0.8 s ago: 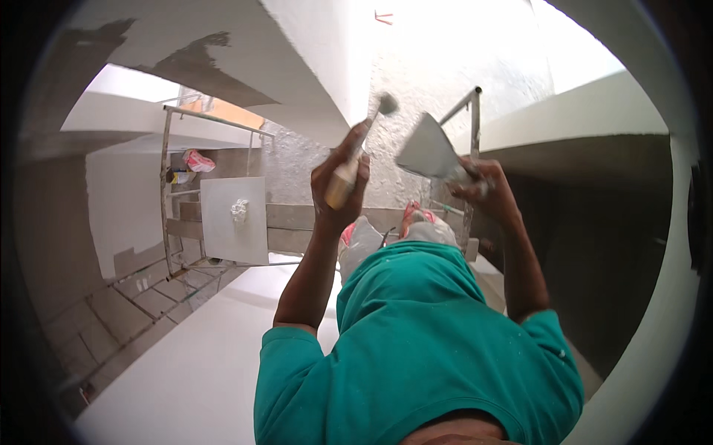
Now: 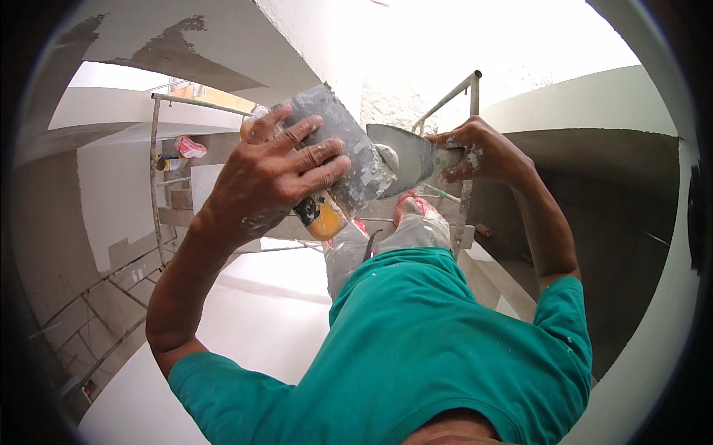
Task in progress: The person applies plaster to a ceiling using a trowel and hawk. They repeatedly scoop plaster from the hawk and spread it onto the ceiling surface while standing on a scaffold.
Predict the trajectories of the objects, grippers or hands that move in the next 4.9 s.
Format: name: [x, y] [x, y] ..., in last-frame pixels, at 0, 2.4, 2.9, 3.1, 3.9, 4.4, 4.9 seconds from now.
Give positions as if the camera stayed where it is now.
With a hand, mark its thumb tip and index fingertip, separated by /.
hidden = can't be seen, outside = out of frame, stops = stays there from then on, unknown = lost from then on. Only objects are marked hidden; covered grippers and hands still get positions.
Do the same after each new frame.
rectangular trowel with orange handle: [317, 161] [235, 40] [177, 9] [214, 5] [180, 0] [189, 20] [209, 12]
wide metal putty knife: [405, 158] [381, 141] [378, 148] stops
left hand: [317, 180]/[343, 162] [234, 44]/[233, 31] [174, 8]/outside [207, 14]/[204, 1] [169, 8]/outside [186, 26]/[179, 19] [190, 18]/outside
right hand: [450, 182]/[436, 145] [390, 159]/[393, 146] [388, 164]/[392, 152] [389, 164]/[393, 153] stops

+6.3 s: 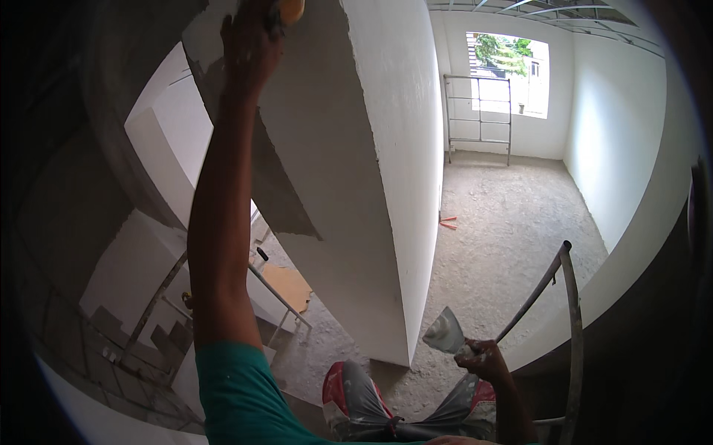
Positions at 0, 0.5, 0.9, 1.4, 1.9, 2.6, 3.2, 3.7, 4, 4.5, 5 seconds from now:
rectangular trowel with orange handle: [283, 11] [308, 93] [326, 150] [331, 145] [336, 140] [299, 107] [334, 183] [354, 227] [366, 288] [297, 376] outside
wide metal putty knife: [448, 335] [452, 356] [455, 351] [458, 356] [462, 355] [469, 352] [466, 355] [469, 356] [471, 353] [477, 333] [499, 340]
left hand: [275, 31]/outside [289, 28]/outside [322, 164]/[335, 130] outside [337, 166]/[346, 126] [303, 133]/[299, 95] [277, 53]/[287, 22] [355, 248]/[364, 218] [362, 302]/[371, 282] [299, 384]/[296, 373] outside
right hand: [457, 361]/[459, 344] [459, 379]/[465, 367] [462, 376]/[471, 362] [461, 382]/[476, 368] [468, 382]/[477, 369] [472, 381]/[481, 366] [470, 381]/[479, 369] [474, 380]/[479, 366] [477, 376]/[480, 363] [489, 366]/[495, 341] [525, 403]/[546, 337]

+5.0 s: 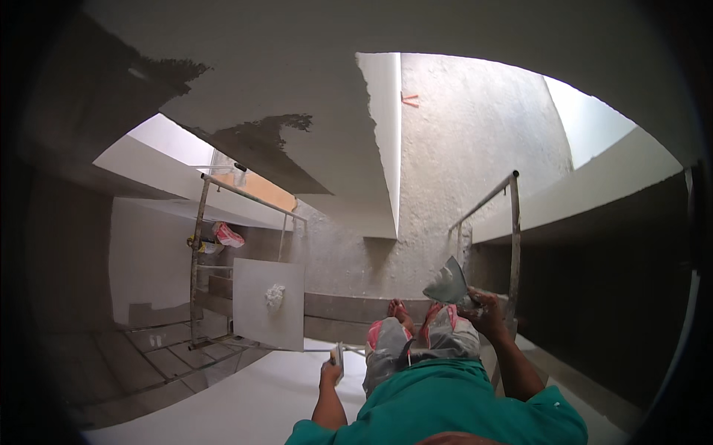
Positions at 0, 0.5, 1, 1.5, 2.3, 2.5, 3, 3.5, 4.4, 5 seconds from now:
rectangular trowel with orange handle: [338, 357] [336, 346] [365, 345] [390, 335] [447, 330] [449, 320] [374, 376] [371, 335] [180, 138] [213, 101]
wide metal putty knife: [450, 286] [469, 287] [513, 277] [510, 276] [480, 280] [484, 281] [504, 263] [513, 255] [524, 271] [524, 273]
left hand: [339, 366]/[335, 362] [337, 357]/[331, 352] [368, 356]/[362, 351] [392, 346]/[387, 340] [454, 345]/[455, 328] [450, 337]/[447, 310] [379, 386]/[375, 379] [381, 346]/[372, 341] [199, 144]/[192, 142] [235, 113]/[220, 104]
right hand: [459, 309]/[467, 287] [477, 316]/[484, 292] [520, 303]/[526, 281] [525, 298]/[526, 276] [510, 300]/[503, 271] [512, 299]/[505, 271] [520, 288]/[515, 273] [524, 283]/[522, 264] [527, 300]/[529, 281] [528, 300]/[530, 283]

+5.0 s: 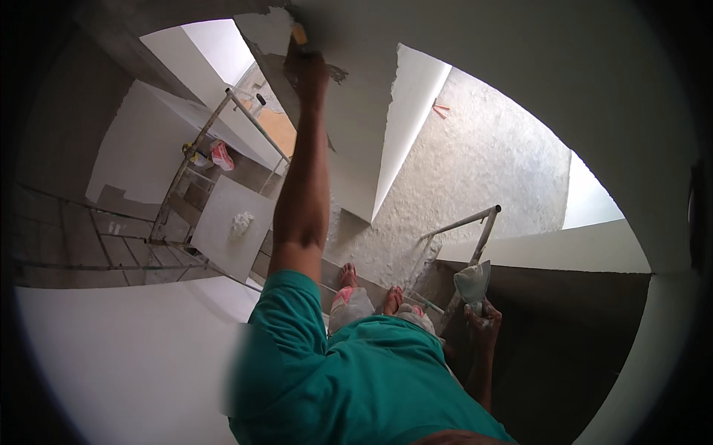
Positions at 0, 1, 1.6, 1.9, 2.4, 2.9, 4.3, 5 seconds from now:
rectangular trowel with orange handle: [299, 31] [291, 268] [331, 73] [354, 44] [368, 91] [381, 67] [361, 102] [373, 87]
wide metal putty knife: [474, 285] [444, 260] [434, 267] [449, 280] [458, 289] [454, 286] stops
left hand: [311, 49]/[302, 36] [297, 276]/[294, 270] [324, 93]/[344, 66] [350, 50]/[367, 23] [360, 115]/[378, 88] [372, 57]/[382, 31] [360, 119]/[372, 93] [368, 106]/[380, 81]
right hand: [468, 308]/[475, 296] [448, 291]/[455, 274] [428, 295]/[440, 277] [441, 307]/[452, 291] [453, 315]/[461, 299] [451, 312]/[460, 296] [448, 306]/[456, 290] [448, 309]/[455, 296]

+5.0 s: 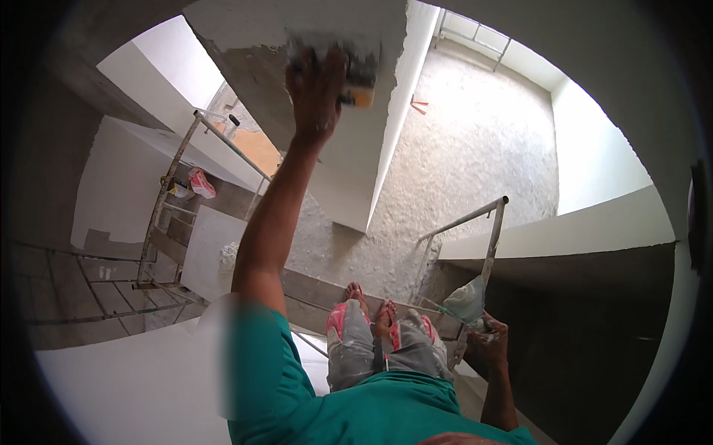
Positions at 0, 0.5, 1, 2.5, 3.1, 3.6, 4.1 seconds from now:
rectangular trowel with orange handle: [334, 69] [354, 18] [344, 118] [349, 11] [326, 148] [289, 252] outside
wide metal putty knife: [468, 303] [464, 303] [467, 302] [460, 300] [462, 301] [465, 280] [472, 289]
left hand: [333, 96]/[342, 59] [327, 9]/outside [339, 136]/[351, 108] outside [327, 166]/[328, 139] [300, 263]/[299, 261] [252, 22]/[246, 5]
right hand: [469, 331]/[475, 315] [464, 333]/[473, 311] [469, 329]/[475, 311] [464, 328]/[470, 308] [466, 330]/[473, 310] [471, 314]/[478, 294] [471, 322]/[479, 300]

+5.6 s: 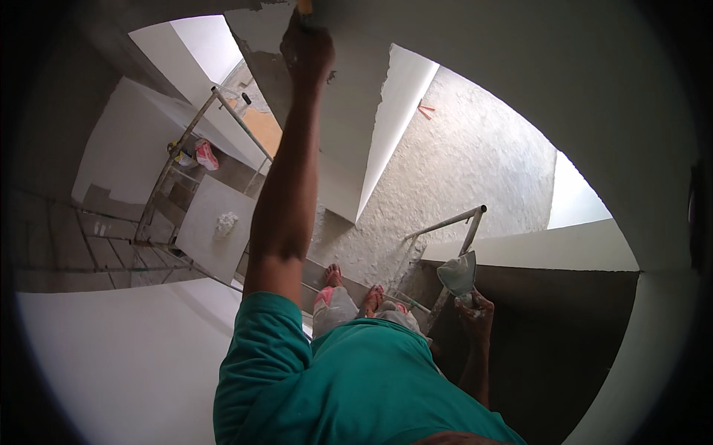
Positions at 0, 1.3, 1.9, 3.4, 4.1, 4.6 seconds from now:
rectangular trowel with orange handle: [305, 8] [289, 293] [250, 258] [217, 240] [220, 257] [220, 246]
wide metal putty knife: [459, 276] [402, 259] [343, 252] [248, 211] [270, 222] [291, 221]
left hand: [319, 28]/[311, 18] [289, 304]/[280, 291] [250, 267]/[247, 257] [220, 246]/[215, 227] [221, 265]/[221, 255] [220, 252]/[221, 243]
right hand: [458, 300]/[464, 286] [415, 289]/[420, 264] [349, 282]/[360, 259] [269, 229]/[263, 204] [273, 235]/[274, 221] [294, 231]/[295, 219]

